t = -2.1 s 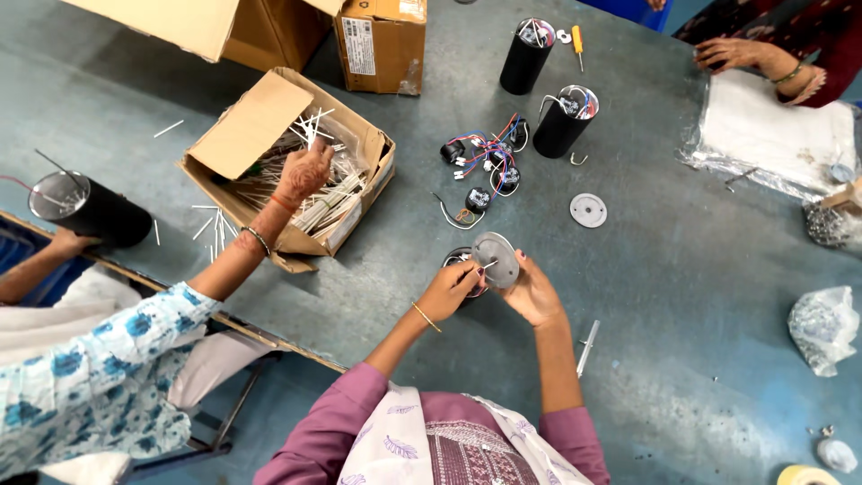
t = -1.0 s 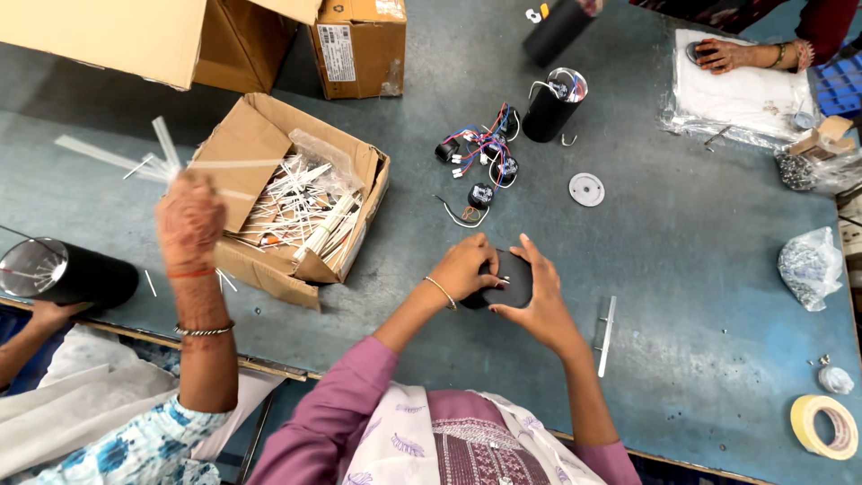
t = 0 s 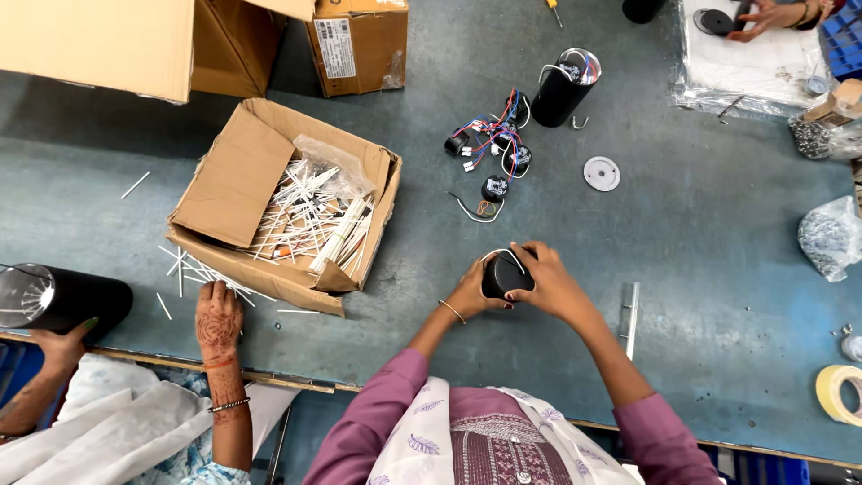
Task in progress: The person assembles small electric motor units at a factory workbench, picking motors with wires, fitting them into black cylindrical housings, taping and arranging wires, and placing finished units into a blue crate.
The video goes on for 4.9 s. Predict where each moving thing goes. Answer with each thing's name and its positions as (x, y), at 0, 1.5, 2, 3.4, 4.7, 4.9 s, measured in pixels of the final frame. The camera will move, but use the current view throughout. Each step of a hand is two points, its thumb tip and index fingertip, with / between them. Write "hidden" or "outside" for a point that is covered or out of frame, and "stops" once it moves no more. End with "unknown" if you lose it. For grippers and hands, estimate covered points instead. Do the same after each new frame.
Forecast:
left hand: (510, 309)/(497, 251) (494, 309)/(481, 251) (492, 312)/(478, 249) (500, 309)/(485, 250) (503, 310)/(488, 249) (505, 313)/(492, 254)
right hand: (508, 300)/(513, 244) (495, 303)/(494, 246) (481, 290)/(514, 259) (508, 300)/(496, 248) (504, 299)/(516, 245) (516, 304)/(503, 251)

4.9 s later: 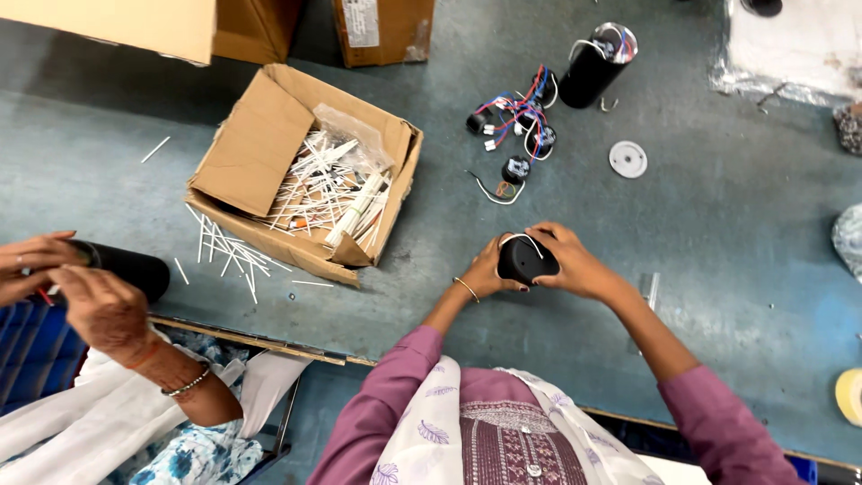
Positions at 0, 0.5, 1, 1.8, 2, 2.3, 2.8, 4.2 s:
black cylindrical housing: (519, 264) (524, 263) (540, 285) (579, 289) (589, 283) (603, 282) (599, 277) (629, 244)
round black lid with grey underside: (528, 259) (532, 255) (552, 275) (595, 275) (596, 273) (612, 273) (613, 265) (671, 222)
left hand: (527, 291)/(516, 235) (534, 291)/(521, 233) (543, 301)/(520, 257) (527, 342)/(520, 325) (588, 276)/(562, 253) (590, 255)/(585, 248) (594, 253)/(599, 241) outside
right hand: (539, 283)/(530, 232) (531, 275)/(553, 229) (555, 298)/(557, 248) (610, 253)/(606, 229) (614, 248)/(588, 248) (636, 272)/(610, 252) (640, 257)/(612, 244) (640, 236)/(670, 190)

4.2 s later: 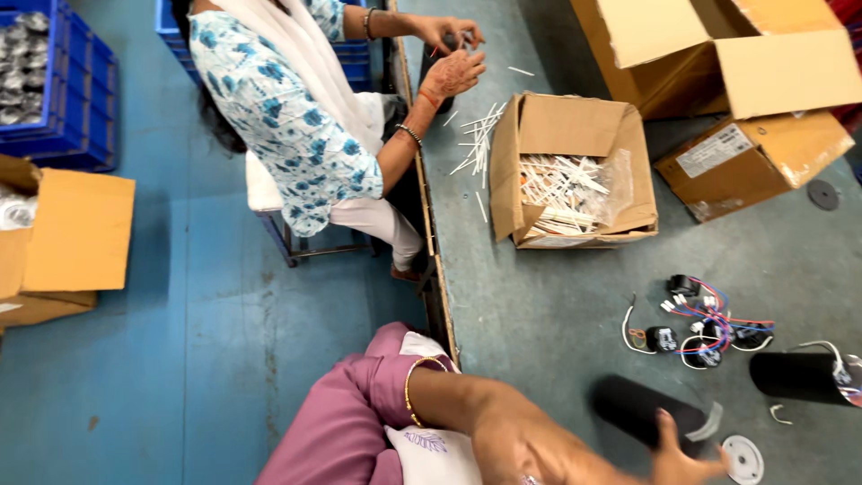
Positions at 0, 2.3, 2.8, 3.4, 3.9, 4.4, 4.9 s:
black cylindrical housing: (646, 414) outside stops
round black lid with grey underside: (698, 436) outside stops
small black motor with wires: (660, 339) (660, 339) (660, 339) (660, 339) (644, 333) (563, 340) (491, 348)
right hand: (669, 398)/(730, 406) (523, 350)/(540, 339) (656, 338)/(669, 324) (575, 335)/(566, 340) (633, 334)/(662, 319) (596, 351)/(598, 347) (555, 389)/(548, 389)

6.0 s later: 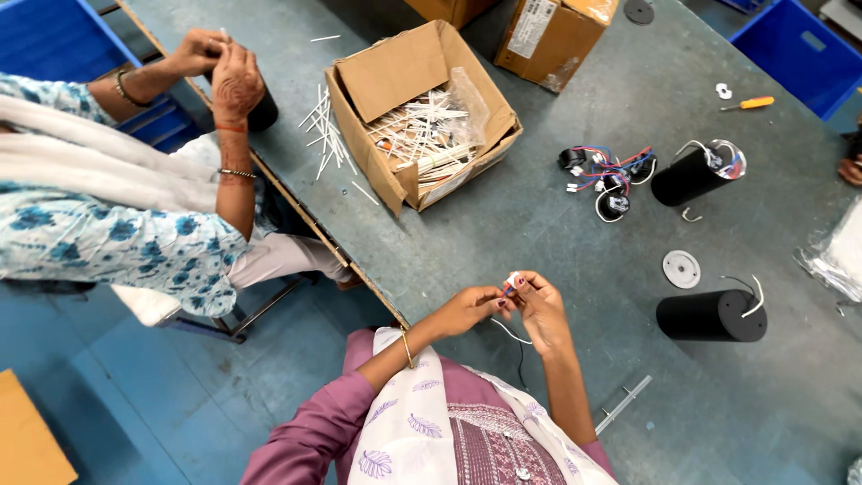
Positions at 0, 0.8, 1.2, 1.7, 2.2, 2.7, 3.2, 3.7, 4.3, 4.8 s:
small black motor with wires: (496, 306) (482, 312) (483, 308) (488, 281) (494, 284) (491, 279) (485, 281) (475, 283) (471, 283) (468, 284)
left hand: (501, 301)/(509, 306) (489, 296)/(494, 293) (503, 285)/(503, 280) (475, 292)/(460, 266) (404, 284)/(394, 254) (407, 278)/(398, 257) (408, 279)/(398, 257) (405, 276)/(394, 254) stops
right hand: (520, 280)/(513, 276) (510, 278)/(506, 283) (532, 262)/(525, 258) (528, 259)/(514, 260) (507, 277)/(501, 288) (495, 269)/(498, 281) (485, 269)/(489, 280) (471, 274)/(476, 285) (465, 271)/(469, 282) (460, 274)/(461, 285)

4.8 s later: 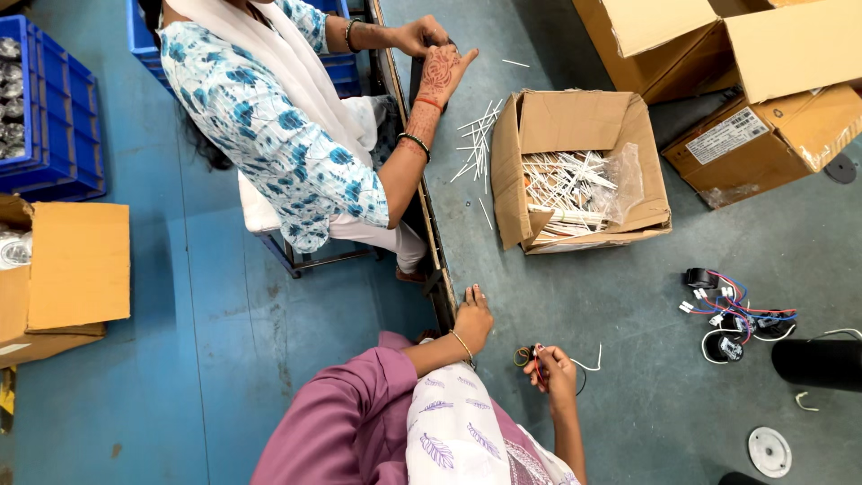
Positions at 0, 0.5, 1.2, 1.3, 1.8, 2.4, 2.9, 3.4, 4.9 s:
small black motor with wires: (535, 353) (534, 354) (534, 354) (534, 354) (535, 354) (535, 352) (540, 352) (539, 343) (545, 332)
left hand: (479, 316)/(482, 289) (477, 319)/(481, 290) (477, 318)/(481, 290) (476, 318)/(480, 289) (476, 322)/(481, 290) (481, 316)/(483, 287) (478, 335)/(489, 291) (475, 319)/(482, 291) (496, 238)/(476, 243)
right hand: (540, 345)/(535, 356) (540, 346)/(534, 355) (540, 347)/(534, 356) (540, 347)/(534, 356) (540, 347)/(533, 356) (542, 344)/(535, 354) (548, 341)/(540, 351) (550, 332)/(540, 342) (533, 311)/(558, 313)

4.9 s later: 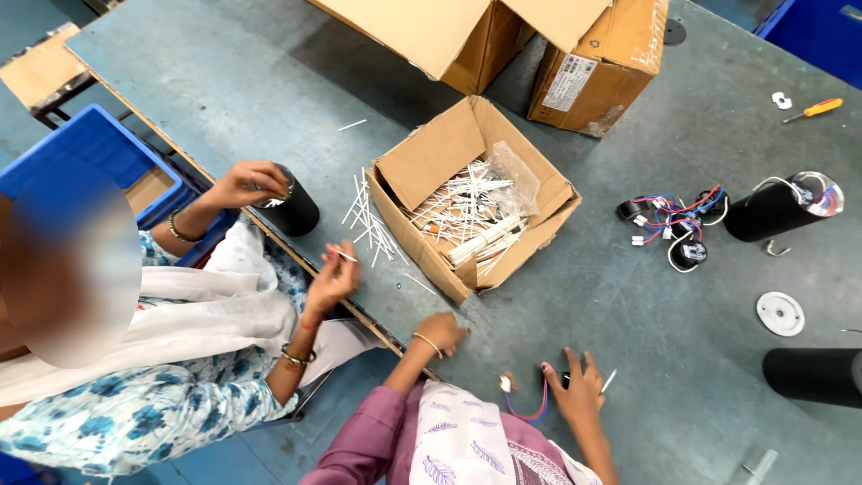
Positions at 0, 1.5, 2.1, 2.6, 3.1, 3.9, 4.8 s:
small black motor with wires: (568, 381) (537, 321) (537, 321) (537, 321) (537, 321) hidden hidden
orange rubber band: (508, 381) (508, 381) (529, 369) (548, 386) (611, 469) outside outside
thin white wire sleeve: (420, 284) (414, 285) (430, 303) (425, 306) hidden hidden hidden
left hand: (467, 326)/(452, 342) (430, 288)/(409, 289) (437, 311)/(426, 303) (494, 390)/(487, 353) (522, 391)/(524, 378) outside outside
right hand: (545, 370)/(566, 351) (572, 363)/(575, 362) (520, 355)/(528, 350) (517, 363)/(521, 358) (543, 392)/(537, 385) outside outside

